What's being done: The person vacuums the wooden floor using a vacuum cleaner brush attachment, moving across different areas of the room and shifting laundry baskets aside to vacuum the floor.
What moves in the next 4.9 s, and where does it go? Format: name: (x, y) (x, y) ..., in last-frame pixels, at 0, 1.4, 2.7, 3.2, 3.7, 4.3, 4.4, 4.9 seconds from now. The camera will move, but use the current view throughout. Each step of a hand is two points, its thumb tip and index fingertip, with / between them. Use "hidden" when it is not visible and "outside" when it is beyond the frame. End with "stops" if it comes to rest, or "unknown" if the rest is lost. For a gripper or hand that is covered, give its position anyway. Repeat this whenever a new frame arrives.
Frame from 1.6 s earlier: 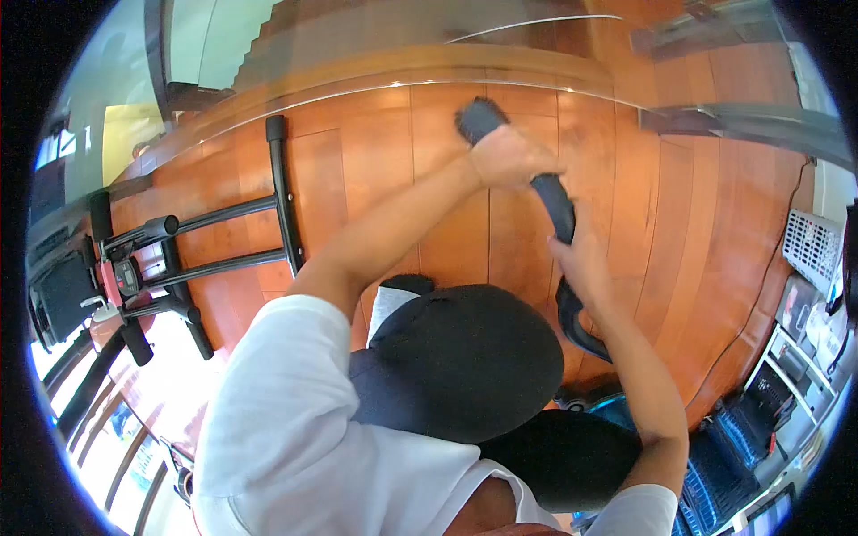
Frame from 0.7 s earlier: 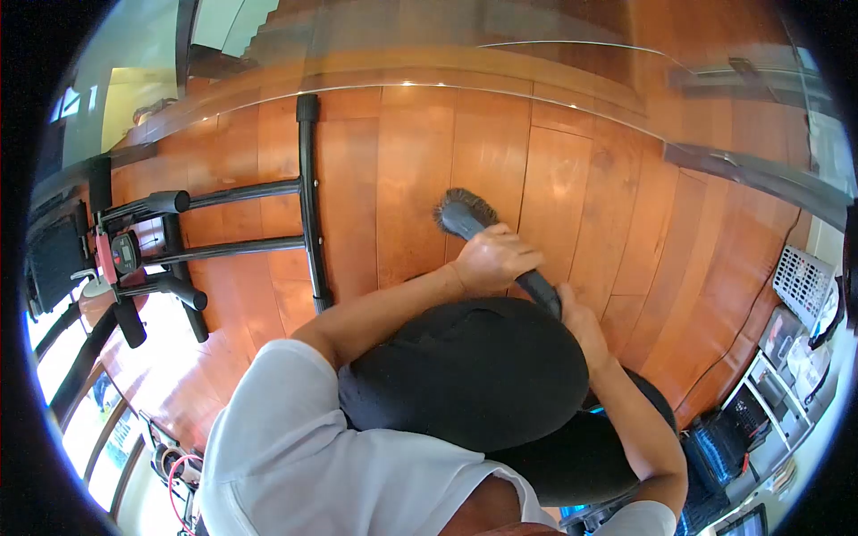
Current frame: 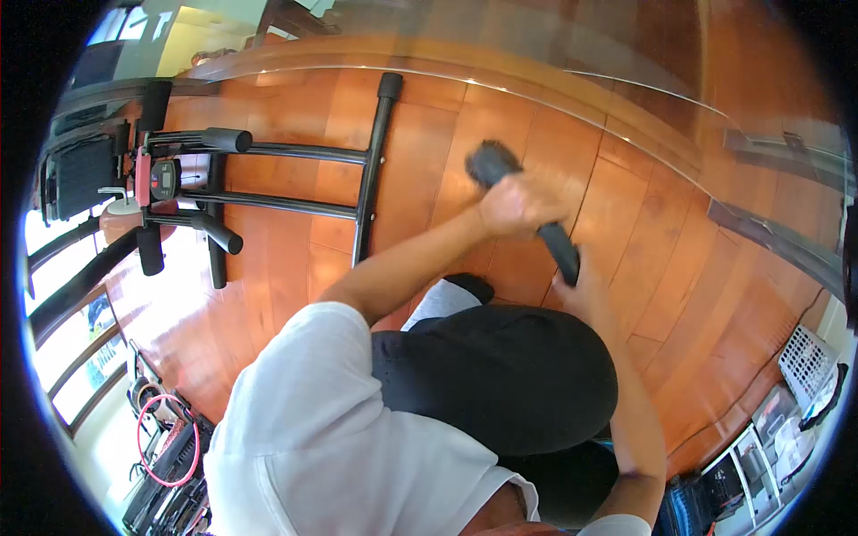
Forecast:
black vacuum hose wand with brush attachment: (540, 221) (576, 162) (504, 177) (468, 217) (466, 204) (487, 231) (500, 212) (601, 283)
left hand: (550, 225)/(557, 217) (582, 158)/(588, 156) (511, 179)/(513, 170) (478, 229)/(482, 213) (478, 208)/(485, 193) (488, 235)/(500, 220) (506, 217)/(512, 204) (601, 282)/(606, 278)
right hand: (558, 277)/(572, 255) (582, 209)/(596, 189) (530, 231)/(539, 198) (511, 258)/(509, 231) (511, 234)/(507, 209) (531, 259)/(530, 238) (541, 248)/(545, 226) (612, 328)/(624, 314)

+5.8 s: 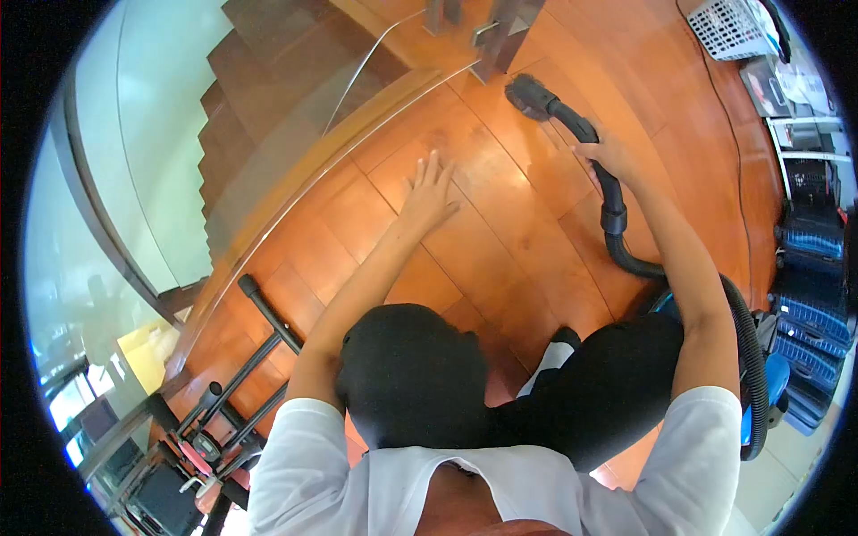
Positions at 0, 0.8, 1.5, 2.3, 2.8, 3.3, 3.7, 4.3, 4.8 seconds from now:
black vacuum hose wand with brush attachment: (576, 125) (569, 121) (521, 113) (516, 107) (594, 106) (573, 85) (573, 91) (585, 91) (599, 83)
left hand: (463, 207)/(452, 161) (460, 219)/(450, 165) (460, 220)/(451, 166) (456, 220)/(449, 166) (458, 219)/(449, 165) (459, 213)/(451, 154) (413, 219)/(425, 163) (402, 206)/(411, 171) (373, 126)/(380, 109)
right hand: (575, 147)/(574, 129) (556, 134)/(560, 126) (510, 128)/(514, 111) (503, 120)/(508, 107) (585, 118)/(584, 103) (564, 95)/(561, 85) (564, 97)/(566, 90) (576, 101)/(581, 87) (600, 90)/(602, 77)

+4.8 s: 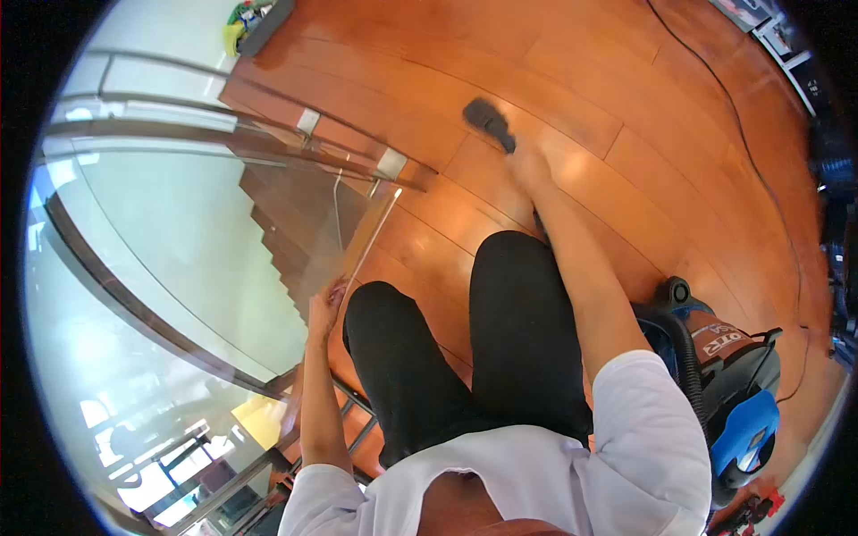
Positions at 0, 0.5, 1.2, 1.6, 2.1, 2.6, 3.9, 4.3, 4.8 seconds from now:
black vacuum hose wand with brush attachment: (509, 145) (551, 138) (515, 115) (522, 113) (532, 114) (405, 97) (572, 126) (586, 86) (804, 200)
left hand: (341, 287)/(342, 273) (466, 321)/(488, 270) (511, 316)/(546, 269) (503, 294)/(548, 244) (508, 302)/(567, 246) (484, 281)/(530, 233) (557, 331)/(598, 266) (621, 169)/(589, 79) (812, 166)/(798, 151)
right hand: (511, 154)/(512, 134) (547, 156)/(556, 143) (516, 131)/(521, 113) (526, 127)/(529, 111) (532, 132)/(538, 121) (409, 98)/(408, 90) (574, 144)/(577, 140) (585, 97)/(592, 90) (782, 250)/(831, 231)

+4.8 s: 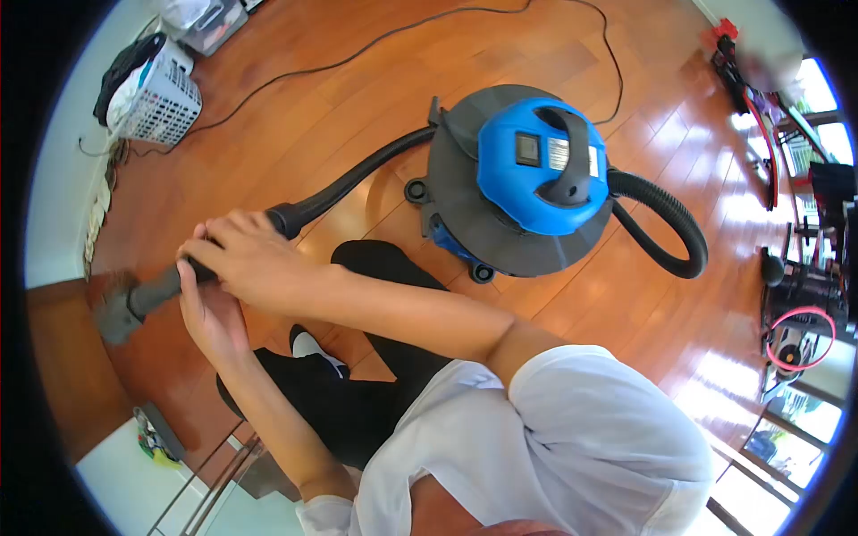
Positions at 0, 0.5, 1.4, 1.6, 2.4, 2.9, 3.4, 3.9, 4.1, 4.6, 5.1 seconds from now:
black vacuum hose wand with brush attachment: (194, 268) (166, 176) (164, 210) (161, 206) (159, 221) (141, 160) (84, 205) (53, 298) (55, 306) (123, 191) (216, 157)
blue and grey canister vacuum cleaner: (516, 181) (516, 181) (514, 182) (519, 178) (517, 179) (578, 233) (625, 231) (607, 148) (607, 144) (595, 140) (595, 140)
left hand: (176, 265)/(186, 233) (142, 169)/(159, 148) (143, 204)/(158, 183) (143, 199)/(155, 179) (144, 212)/(159, 189) (123, 158)/(138, 136) (63, 220)/(66, 200) unknown
right hand: (225, 283)/(193, 251) (673, 249)/(659, 258) (565, 258)/(597, 238) (539, 270)/(567, 226) (437, 221)/(417, 226) (568, 327)/(554, 334) (672, 299)/(667, 308) (687, 178)/(683, 183) (690, 169)/(685, 169) (665, 127)/(674, 107) (214, 186)/(225, 173)

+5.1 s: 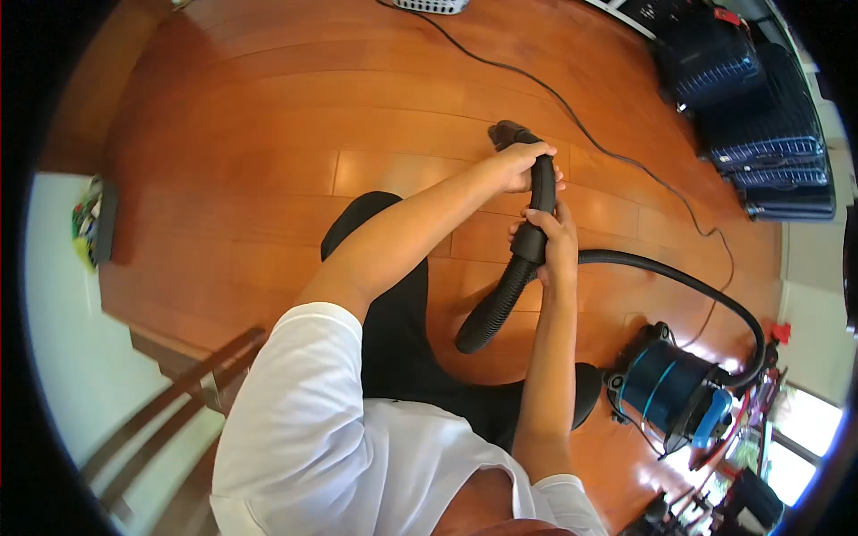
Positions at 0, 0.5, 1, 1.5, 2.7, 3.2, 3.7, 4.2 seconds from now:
black vacuum hose wand with brush attachment: (542, 163) (578, 213) (582, 200) (588, 188) (510, 145) (502, 128) (358, 125) (394, 143)
left hand: (555, 149)/(550, 159) (500, 181)/(485, 174) (499, 191)/(503, 181) (497, 184)/(500, 176) (492, 143)/(524, 132) (499, 136)/(504, 130) (358, 124)/(361, 117) (390, 137)/(390, 137)
right hand: (534, 209)/(537, 197) (570, 257)/(580, 257) (563, 244)/(577, 242) (568, 231)/(578, 232) (505, 193)/(518, 182) (507, 172)/(518, 162) (384, 160)/(389, 140) (429, 178)/(431, 161)

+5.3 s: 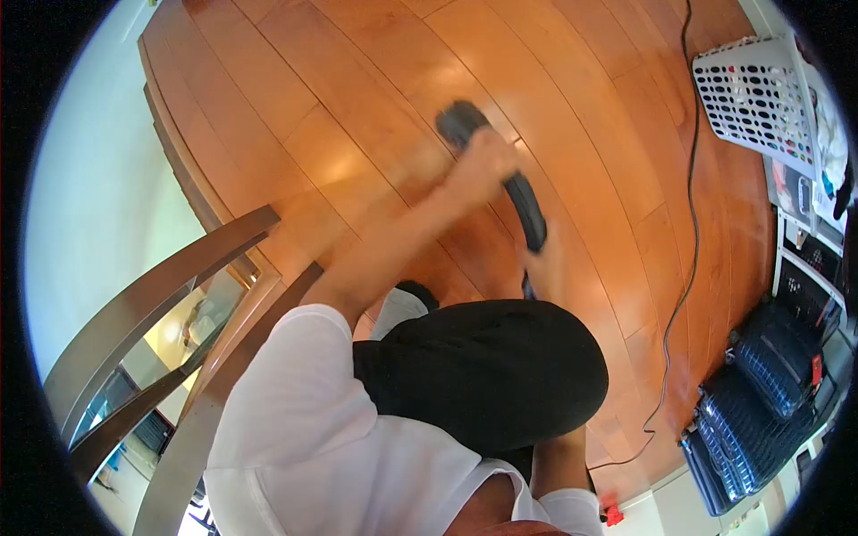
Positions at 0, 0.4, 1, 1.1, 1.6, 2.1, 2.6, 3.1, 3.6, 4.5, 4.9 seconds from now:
black vacuum hose wand with brush attachment: (512, 178) (504, 229) (539, 208) (494, 226) (478, 70) (442, 48) (411, 76) (445, 153) (421, 163) (332, 160) (369, 225)
left hand: (508, 167)/(513, 166) (507, 231)/(511, 230) (542, 207)/(543, 207) (498, 216)/(500, 216) (473, 62)/(482, 57) (438, 49)/(446, 45) (414, 76)/(421, 66) (442, 148)/(443, 146) (414, 155)/(413, 148) (328, 158)/(326, 154) (356, 230)/(355, 222)
right hand: (520, 235)/(535, 215) (510, 288)/(525, 276) (531, 275)/(552, 261) (507, 270)/(526, 252) (501, 133)/(513, 117) (448, 112)/(464, 97) (428, 139)/(442, 121) (466, 211)/(482, 184) (462, 230)/(477, 207) (386, 192)/(391, 176) (424, 239)/(418, 219)

